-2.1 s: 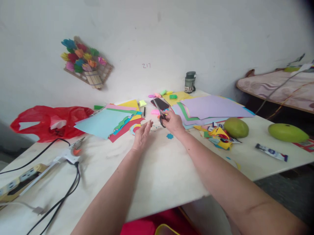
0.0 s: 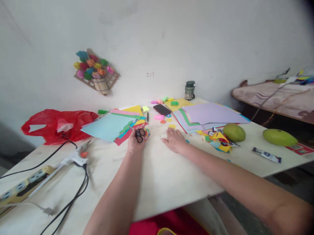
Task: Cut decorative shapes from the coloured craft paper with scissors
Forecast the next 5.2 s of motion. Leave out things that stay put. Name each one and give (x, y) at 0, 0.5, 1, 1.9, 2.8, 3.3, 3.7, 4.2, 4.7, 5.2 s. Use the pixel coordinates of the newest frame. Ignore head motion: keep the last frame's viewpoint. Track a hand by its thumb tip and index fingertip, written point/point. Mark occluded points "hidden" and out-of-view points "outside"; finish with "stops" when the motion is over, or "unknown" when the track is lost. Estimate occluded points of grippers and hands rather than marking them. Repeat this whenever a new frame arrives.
black-handled scissors: (139, 134) (143, 134) (135, 131) (136, 131) (143, 120) (157, 129) (166, 132) (164, 134) stops
small yellow paper cutout: (169, 120) (169, 120) (169, 120) (169, 120) (169, 120) (169, 120) (169, 120) (153, 118) (158, 120) (157, 119)
yellow paper circle: (172, 127) (172, 127) (172, 127) (155, 134) stops
left hand: (135, 128)/(138, 127) (140, 125)/(143, 127) (131, 125)/(135, 124) (134, 125)/(138, 124) (145, 113)/(144, 118) (161, 124)/(156, 126) (170, 130)/(166, 129) (154, 119)/(153, 121) (158, 123)/(158, 123) (157, 121)/(155, 122)
right hand: (162, 138)/(167, 130) (156, 142)/(159, 133) (176, 125)/(177, 124) (157, 131)/(159, 128) (171, 122)/(171, 120) (173, 121)/(171, 118) (172, 117)/(171, 119) (160, 120)/(156, 118) (159, 118)/(159, 120) (159, 119)/(159, 120)

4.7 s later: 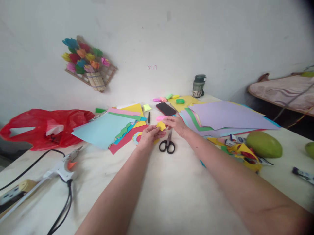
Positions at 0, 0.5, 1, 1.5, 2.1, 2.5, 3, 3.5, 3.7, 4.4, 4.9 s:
black-handled scissors: (168, 143) (168, 143) (168, 143) (164, 142) (174, 138) (180, 138) (180, 127) (172, 130) (172, 132) (168, 133) (168, 132)
small yellow paper cutout: (161, 125) (159, 125) (158, 123) (151, 122) (148, 134) (150, 135) (150, 136) (155, 140) (158, 142) (158, 141) (157, 140)
left hand: (161, 128)/(161, 128) (159, 126)/(157, 127) (157, 125)/(154, 126) (152, 124)/(149, 125) (149, 135)/(146, 136) (151, 135)/(151, 134) (152, 135)/(151, 135) (158, 138)/(157, 139) (161, 141)/(159, 141) (162, 141)/(160, 141) (161, 140)/(157, 140)
right hand: (163, 121)/(162, 124) (162, 123)/(163, 124) (167, 122)/(170, 124) (165, 147)/(165, 143) (178, 142)/(176, 137) (180, 143)/(178, 132) (179, 133)/(174, 123) (167, 134)/(168, 132) (165, 138)/(166, 130) stops

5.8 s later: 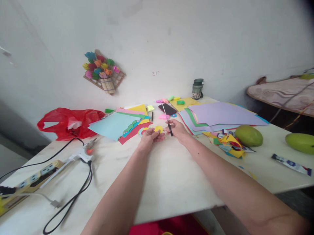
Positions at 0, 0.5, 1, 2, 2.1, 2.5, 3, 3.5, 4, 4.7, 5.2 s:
black-handled scissors: (169, 125) (168, 126) (171, 128) (168, 132) (168, 132) (167, 132) (167, 132) (167, 132) (172, 123) stops
left hand: (161, 131)/(159, 132) (161, 132)/(161, 131) (158, 129)/(158, 129) (156, 129)/(155, 129) (155, 129)/(155, 129) (155, 130)/(155, 128) (155, 129)/(155, 128) (155, 129)/(155, 128) (157, 131)/(161, 128) (158, 127)/(160, 126) (162, 132)/(159, 134)
right hand: (164, 129)/(166, 123) (164, 130)/(165, 123) (165, 129)/(167, 131) (165, 135)/(170, 137) (165, 135)/(170, 137) (164, 135)/(168, 138) (163, 135)/(167, 137) (163, 136)/(168, 137) (167, 127)/(167, 124) stops

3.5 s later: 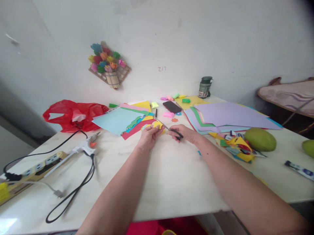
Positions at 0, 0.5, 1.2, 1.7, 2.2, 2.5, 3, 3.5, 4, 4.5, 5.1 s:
black-handled scissors: (171, 130) (177, 121) (175, 121) (176, 121) (174, 125) (173, 125) (175, 128) (174, 131) stops
small yellow paper cutout: (157, 125) (164, 127) (166, 127) (165, 129) (166, 132) (163, 130) (161, 127) stops
left hand: (159, 127)/(159, 126) (161, 129)/(165, 126) (162, 124)/(164, 124) (166, 130)/(163, 132) (168, 132)/(165, 133) (166, 130)/(164, 131) (163, 128)/(162, 128) stops
right hand: (167, 134)/(172, 136) (172, 125)/(172, 122) (170, 127)/(171, 120) (171, 127)/(172, 121) (171, 130)/(169, 123) (170, 130)/(169, 123) (171, 132)/(174, 134) (171, 134)/(176, 137) (171, 134)/(173, 137) stops

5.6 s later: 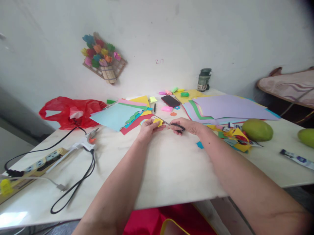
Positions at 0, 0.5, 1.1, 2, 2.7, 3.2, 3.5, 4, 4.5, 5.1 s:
black-handled scissors: (172, 124) (172, 124) (171, 127) (171, 125) (171, 125) (172, 120) (173, 118) stops
small yellow paper cutout: (158, 121) (157, 121) (156, 121) (157, 120) (156, 121) (157, 122) (160, 124) (163, 126) (164, 127) (163, 125)
left hand: (161, 122)/(160, 122) (161, 122)/(160, 122) (159, 122)/(160, 121) (159, 122)/(159, 121) (159, 122)/(160, 121) (160, 122)/(159, 122) (163, 124)/(160, 125) (165, 127)/(162, 128) (165, 127)/(163, 129) (164, 126)/(159, 126)
right hand: (171, 127)/(171, 130) (173, 128)/(170, 130) (167, 131)/(167, 130) (171, 129)/(168, 128) (169, 129)/(168, 129) (170, 126)/(170, 127) (171, 125)/(170, 121) (169, 123)/(169, 117) (168, 125)/(167, 118) (170, 122)/(169, 115)

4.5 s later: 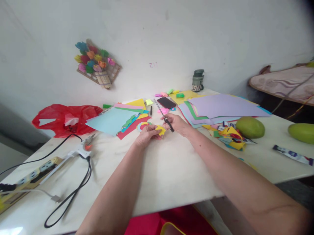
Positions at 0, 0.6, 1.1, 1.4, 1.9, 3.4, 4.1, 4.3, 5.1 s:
black-handled scissors: (166, 120) (168, 118) (166, 119) (168, 120) (167, 125) (164, 126) stops
small yellow paper cutout: (160, 130) (159, 128) (158, 127) (154, 122) (151, 121) stops
left hand: (161, 130)/(160, 132) (160, 129)/(155, 129) (160, 127)/(157, 129) (156, 124)/(155, 125) (153, 123)/(151, 126) (152, 123)/(152, 123) stops
right hand: (164, 127)/(162, 120) (165, 124)/(164, 117) (164, 126)/(163, 118) (164, 124)/(169, 126) (164, 129)/(168, 132) (161, 131)/(166, 133) (161, 129)/(165, 133) (160, 129)/(165, 133) (157, 129)/(163, 132)

